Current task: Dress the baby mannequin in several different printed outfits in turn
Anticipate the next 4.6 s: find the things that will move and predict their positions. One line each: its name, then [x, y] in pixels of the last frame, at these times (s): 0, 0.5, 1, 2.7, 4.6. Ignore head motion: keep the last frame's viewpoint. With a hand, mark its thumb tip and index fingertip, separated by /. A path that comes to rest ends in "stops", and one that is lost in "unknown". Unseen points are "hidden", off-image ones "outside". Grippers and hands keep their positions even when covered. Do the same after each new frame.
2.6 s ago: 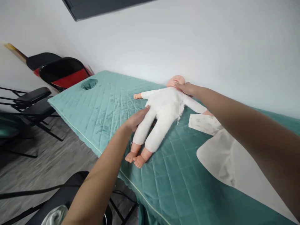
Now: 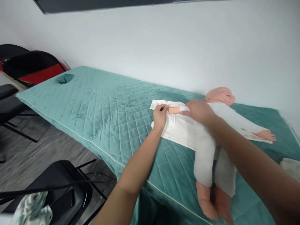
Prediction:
white printed baby shirt: [197, 130] [198, 128] [203, 127] [207, 124] [201, 123]
left hand: [168, 106]/[168, 106] [185, 115]/[185, 117] [180, 119]/[178, 116] [225, 141]/[225, 137] [164, 116]/[160, 112]
right hand: [181, 111]/[187, 110] [187, 108]/[186, 107] [230, 114]/[231, 108] [217, 129]/[217, 116] [282, 216]/[250, 188]

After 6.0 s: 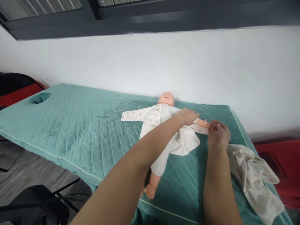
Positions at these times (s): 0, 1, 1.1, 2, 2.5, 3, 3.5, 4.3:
white printed baby shirt: [166, 123] [166, 123] [166, 123] [157, 126] [160, 125] [160, 126] [156, 127] [161, 126]
left hand: [191, 121]/[196, 119] [187, 121]/[190, 121] [187, 122]/[190, 122] [165, 116]/[171, 112] [168, 114]/[176, 110] [154, 107]/[158, 103] [135, 146]/[137, 140] [143, 145]/[144, 144]

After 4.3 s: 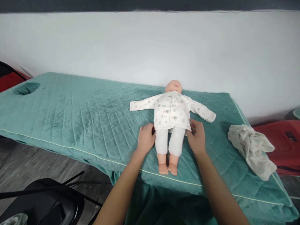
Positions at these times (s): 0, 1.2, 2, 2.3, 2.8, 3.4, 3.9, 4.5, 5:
white printed baby shirt: [172, 111] [172, 112] [173, 112] [174, 112] [172, 113] [174, 113] [172, 122] stops
white printed baby pants: [252, 148] [252, 148] [252, 148] [252, 148] [252, 148] [252, 148] [252, 148] [249, 148] [199, 153]
left hand: [155, 130]/[156, 129] [150, 128]/[152, 126] [147, 130]/[151, 127] [148, 129]/[150, 125] [162, 132]/[164, 123] [144, 118]/[145, 119] [142, 113]/[139, 106] [133, 109]/[132, 102] [164, 133]/[165, 116]
right hand: [188, 128]/[188, 120] [191, 136]/[190, 124] [217, 108]/[215, 106] [225, 111]/[232, 107] [176, 134]/[177, 126] [190, 125]/[189, 124] [222, 141]/[221, 138] [247, 138]/[250, 140] [201, 148]/[199, 131]

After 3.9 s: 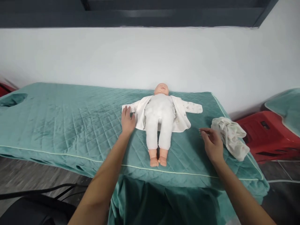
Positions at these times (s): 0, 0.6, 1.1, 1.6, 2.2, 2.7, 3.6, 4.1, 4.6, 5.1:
white printed baby pants: [230, 136] [228, 137] [176, 137] [146, 153] hidden [150, 165] [157, 153] [149, 153] [148, 152] [155, 165]
left hand: [134, 115]/[131, 109] [126, 113]/[124, 106] [149, 126]/[151, 113] [139, 123]/[156, 119] unknown
right hand: [204, 132]/[204, 130] [226, 128]/[229, 130] [176, 133]/[176, 121] [160, 151]/[174, 153] unknown

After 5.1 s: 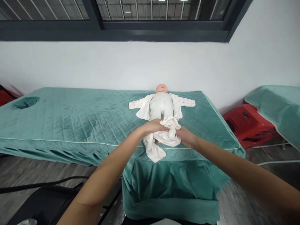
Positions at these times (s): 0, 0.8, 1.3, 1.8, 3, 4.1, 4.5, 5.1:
white printed baby pants: [162, 137] [163, 144] [163, 142] [162, 142] [162, 131] [162, 124] [161, 121] [158, 120]
left hand: [171, 130]/[170, 129] [170, 136]/[167, 133] [171, 134]/[169, 133] [170, 137]/[170, 135] [170, 118]/[167, 118] [163, 109]/[161, 111] [161, 104]/[160, 106] [155, 115]/[159, 109]
right hand: [167, 131]/[165, 129] [168, 138]/[165, 138] [170, 137]/[167, 136] [173, 135]/[173, 134] [176, 123]/[176, 125] [178, 112]/[176, 114] [177, 113]/[177, 113] [159, 111]/[163, 110]

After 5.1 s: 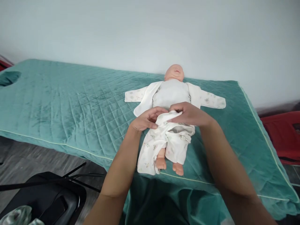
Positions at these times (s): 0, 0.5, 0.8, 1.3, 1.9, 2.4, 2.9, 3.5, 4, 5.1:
white printed baby pants: [164, 137] [164, 139] [162, 138] [165, 138] [170, 143] [171, 155] [168, 159] [166, 158] [164, 153] [163, 137]
left hand: [160, 129]/[167, 113] [161, 119]/[163, 115] [160, 111]/[162, 113] [164, 124]/[163, 120] [167, 121]/[170, 119] [166, 166]/[168, 157] [156, 179]/[154, 170] [153, 171]/[154, 162] [148, 146]/[147, 146] [152, 115]/[153, 111]
right hand: [168, 122]/[174, 120] [163, 119]/[164, 116] [161, 124]/[158, 120] [164, 117]/[162, 115] [167, 124]/[165, 119] [166, 132]/[165, 130] [166, 142]/[167, 137] [163, 143]/[165, 141] [161, 141]/[163, 136] [167, 127]/[170, 128]

